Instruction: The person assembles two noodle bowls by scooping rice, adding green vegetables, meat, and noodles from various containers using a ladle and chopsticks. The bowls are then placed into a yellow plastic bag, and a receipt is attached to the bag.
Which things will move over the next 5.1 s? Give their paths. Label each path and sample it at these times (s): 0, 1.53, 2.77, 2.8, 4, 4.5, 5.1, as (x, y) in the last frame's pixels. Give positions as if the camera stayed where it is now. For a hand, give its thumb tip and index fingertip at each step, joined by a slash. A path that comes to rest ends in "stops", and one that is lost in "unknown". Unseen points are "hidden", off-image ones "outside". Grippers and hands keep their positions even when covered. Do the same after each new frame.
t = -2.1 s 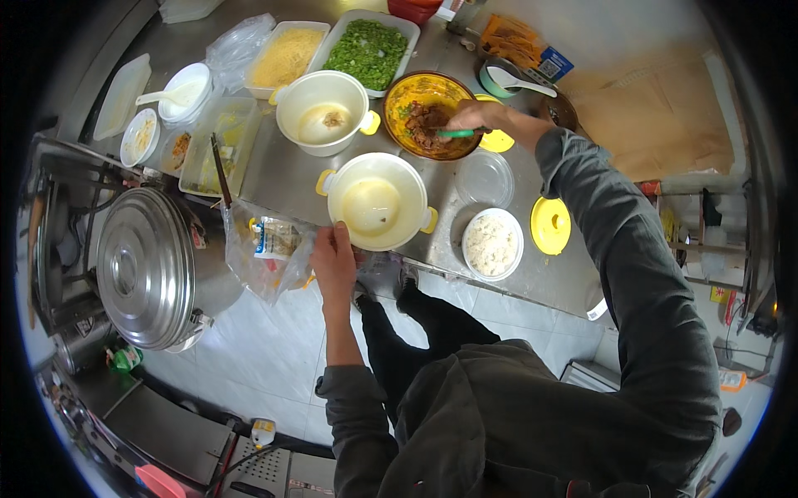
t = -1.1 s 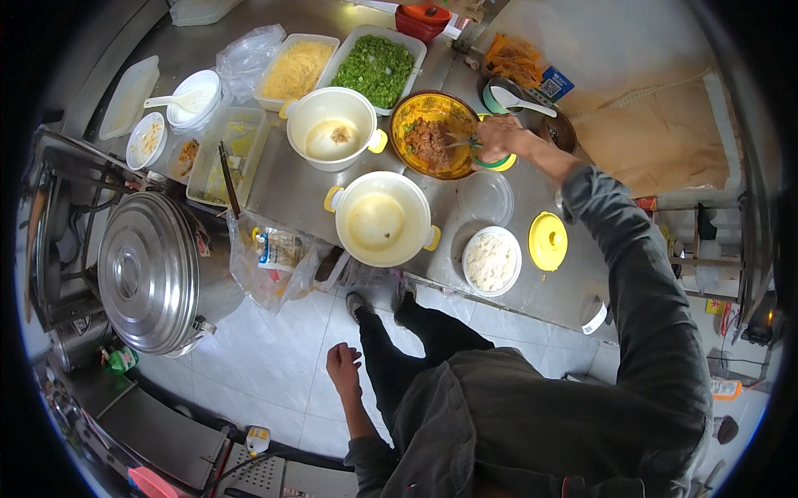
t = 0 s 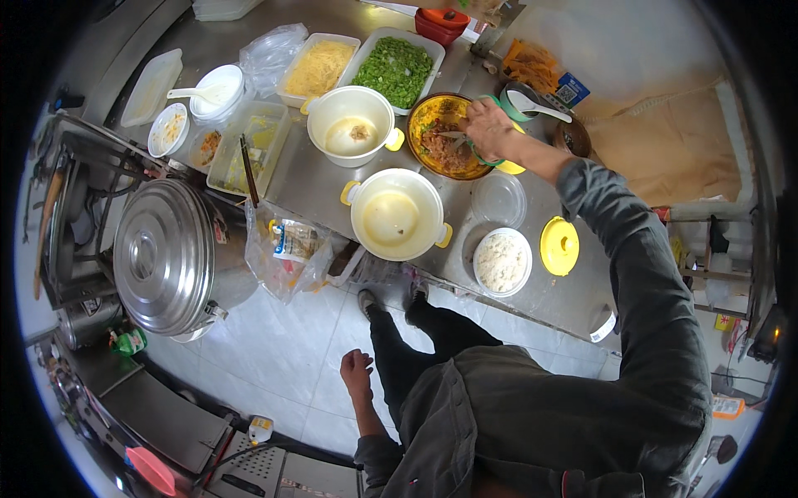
green-handled scissors: (471, 143) (483, 143) (488, 134) (487, 134) (497, 165) (536, 232) (536, 207)
left hand: (357, 350)/(359, 350) (356, 361)/(357, 359) (356, 362)/(358, 360) (356, 361)/(358, 360) (343, 336)/(345, 334) (364, 306)/(364, 306) (296, 248)/(301, 245)
right hand: (486, 143)/(477, 128) (485, 155)/(489, 141) (495, 133)/(493, 128) (496, 131)/(495, 125) (499, 166)/(497, 157) (530, 231)/(538, 227) (498, 244)/(494, 244)

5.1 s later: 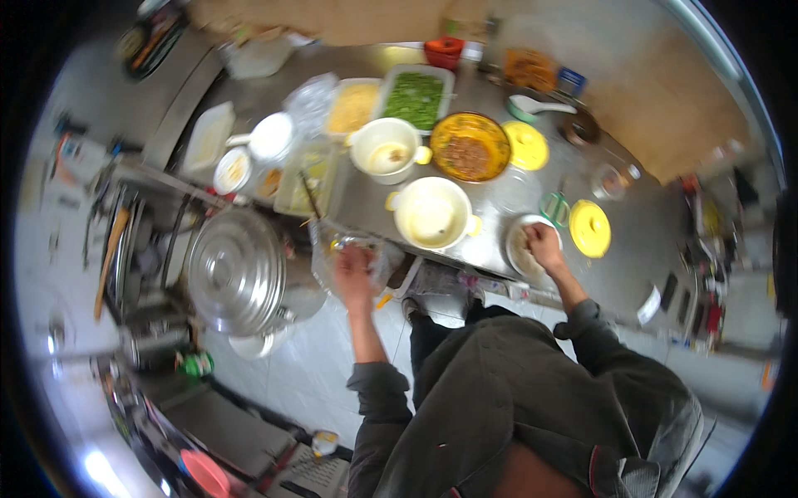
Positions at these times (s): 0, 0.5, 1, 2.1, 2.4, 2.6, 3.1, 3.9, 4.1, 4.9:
long metal ladle: hidden hidden hidden (596, 143) (598, 125) (475, 91) (433, 105) (471, 113) (490, 132) (426, 104)
left hand: (353, 248)/(357, 246) (280, 258)/(273, 230) (365, 437)/(367, 437) (414, 351)/(413, 349) (398, 289)/(399, 289) (362, 227)/(364, 226) (370, 176)/(365, 175) (367, 241)/(369, 238) (378, 264)/(381, 262) (375, 291)/(378, 290)
right hand: (527, 232)/(524, 234) (479, 262)/(464, 246) (424, 313)/(422, 307) (611, 134)/(610, 137) (596, 122)/(597, 111) (489, 101)/(487, 91) (436, 99)/(433, 103) (498, 108)/(488, 110) (516, 140)/(511, 137) (427, 97)/(430, 101)

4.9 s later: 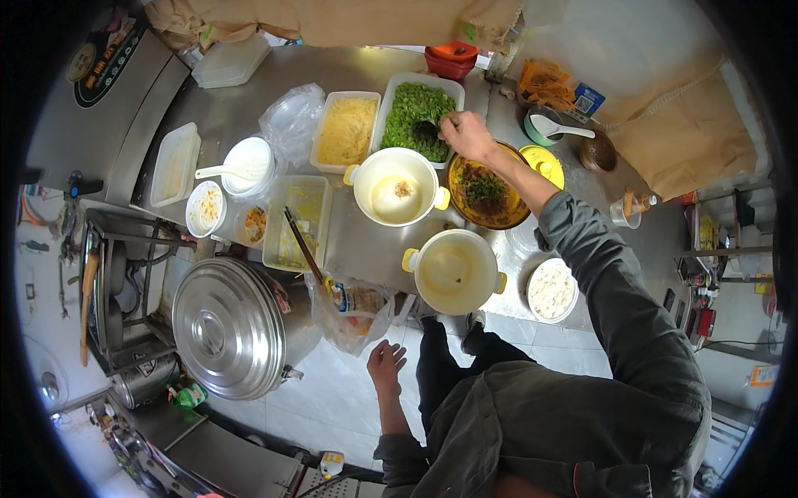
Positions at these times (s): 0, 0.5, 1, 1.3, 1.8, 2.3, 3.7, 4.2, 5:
long metal ladle: (441, 129) (449, 135) (453, 142) (461, 135) (504, 139) (516, 216) (520, 180) (522, 226) (521, 227)
left hand: (387, 343)/(387, 339) (397, 328)/(397, 322) (397, 339)/(394, 333) (405, 343)/(401, 336) (416, 343)/(413, 336) (458, 294)/(467, 291) (485, 221)/(476, 215) stops
right hand: (443, 122)/(444, 126) (469, 118)/(460, 124) (479, 133)/(469, 134) (481, 129)/(472, 130) (542, 145)/(527, 143) (529, 241)/(522, 226) (536, 202)/(529, 188) (544, 254)/(532, 240) (541, 254)/(527, 240)

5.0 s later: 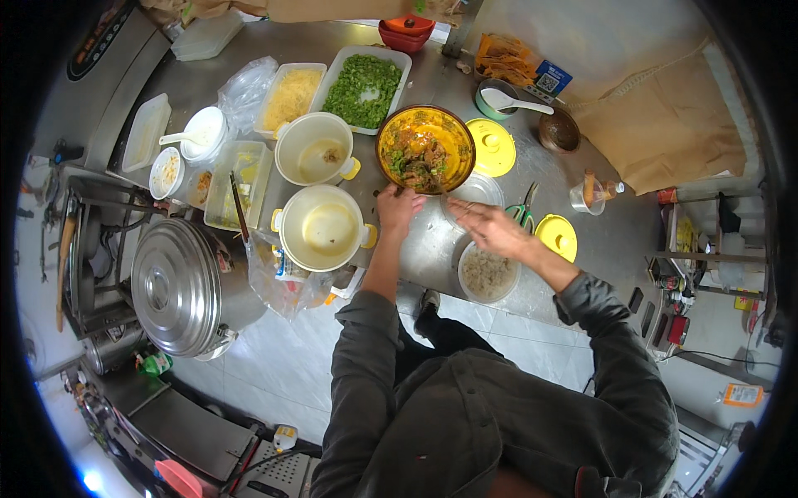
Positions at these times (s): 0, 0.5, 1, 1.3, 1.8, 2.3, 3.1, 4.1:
long metal ladle: (445, 194) (461, 166) (452, 176) (464, 180) (483, 187) (470, 210) (208, 315) (213, 310)
white bowl of rice: (487, 271) (487, 271) (492, 268) (493, 267) (455, 311) (318, 402) (218, 429) (206, 412)
left hand: (413, 187)/(413, 184) (465, 294)/(452, 278) (472, 285)/(469, 272) (471, 282)/(464, 264) (436, 325)/(431, 296) (325, 407)/(325, 380) (222, 447)/(229, 435) (205, 426)/(213, 416)
right hand: (468, 226)/(450, 208) (479, 174)/(474, 165) (472, 192)/(460, 178) (481, 201)/(472, 186) (505, 208)/(497, 198) (526, 258)/(513, 233) (204, 313)/(210, 314) (211, 313)/(216, 310)

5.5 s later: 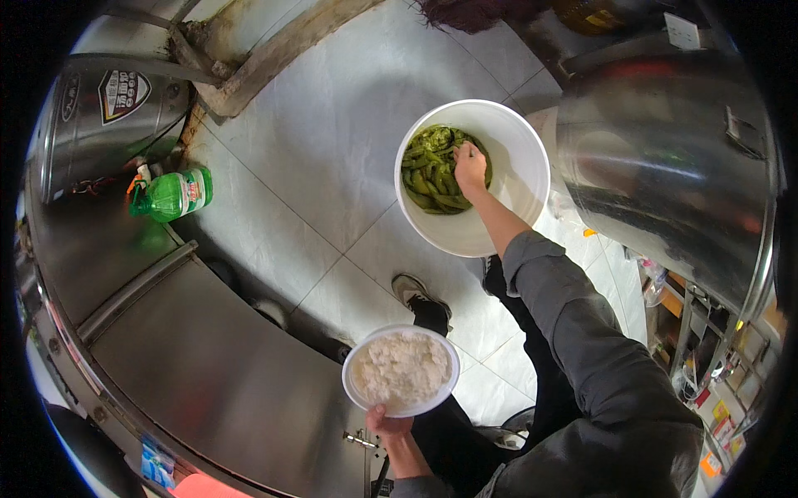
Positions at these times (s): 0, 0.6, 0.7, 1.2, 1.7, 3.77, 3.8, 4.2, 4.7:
long metal ladle: (463, 149) (449, 156) (453, 162) (505, 185) (541, 298) (458, 152) (459, 151) (465, 158) (663, 270)
white bowl of rice: (400, 370) (402, 371) (402, 370) (380, 284) (455, 250) (408, 368) (408, 368) (405, 360) (425, 297)
left hand: (379, 406)/(372, 364) (378, 409)/(374, 364) (379, 408)/(373, 362) (343, 320)/(354, 283) (381, 274)/(420, 236) (348, 400)/(366, 351) (348, 400)/(366, 350) (347, 390)/(363, 340) (335, 327)/(381, 279)
right hand: (463, 143)/(462, 142) (471, 157)/(464, 156) (475, 164)/(466, 162) (557, 199)/(532, 189) (577, 378)/(575, 370) (476, 158)/(469, 154) (480, 158)/(471, 154) (497, 164)/(485, 159) (732, 315)/(707, 292)

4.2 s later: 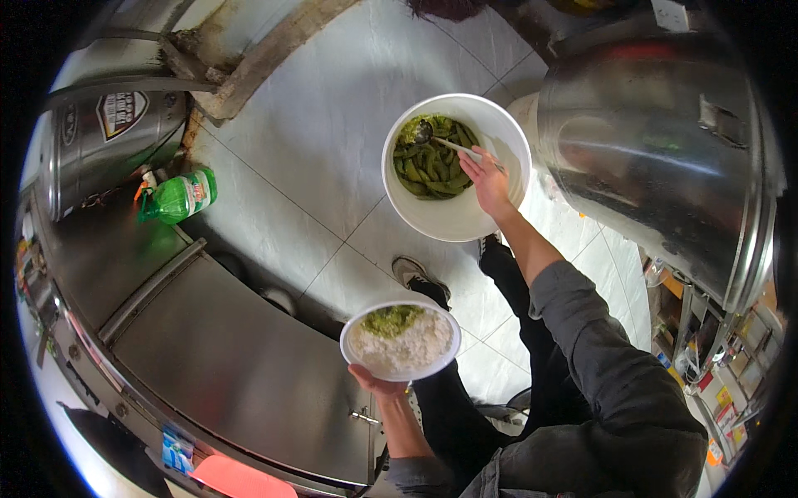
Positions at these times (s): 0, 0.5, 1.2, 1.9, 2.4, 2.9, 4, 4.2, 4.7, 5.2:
long metal ladle: (454, 147) (626, 261) hidden hidden hidden (778, 255) (774, 270) (772, 266) hidden hidden
white bowl of rice: (400, 340) (410, 282) (704, 434) (738, 387) (759, 322) (744, 306) (758, 285) (763, 284) (771, 276) (773, 277)
left hand: (348, 368)/(362, 323) (332, 312)/(372, 268) unknown
right hand: (485, 152)/(474, 148) (707, 307)/(679, 283) unknown

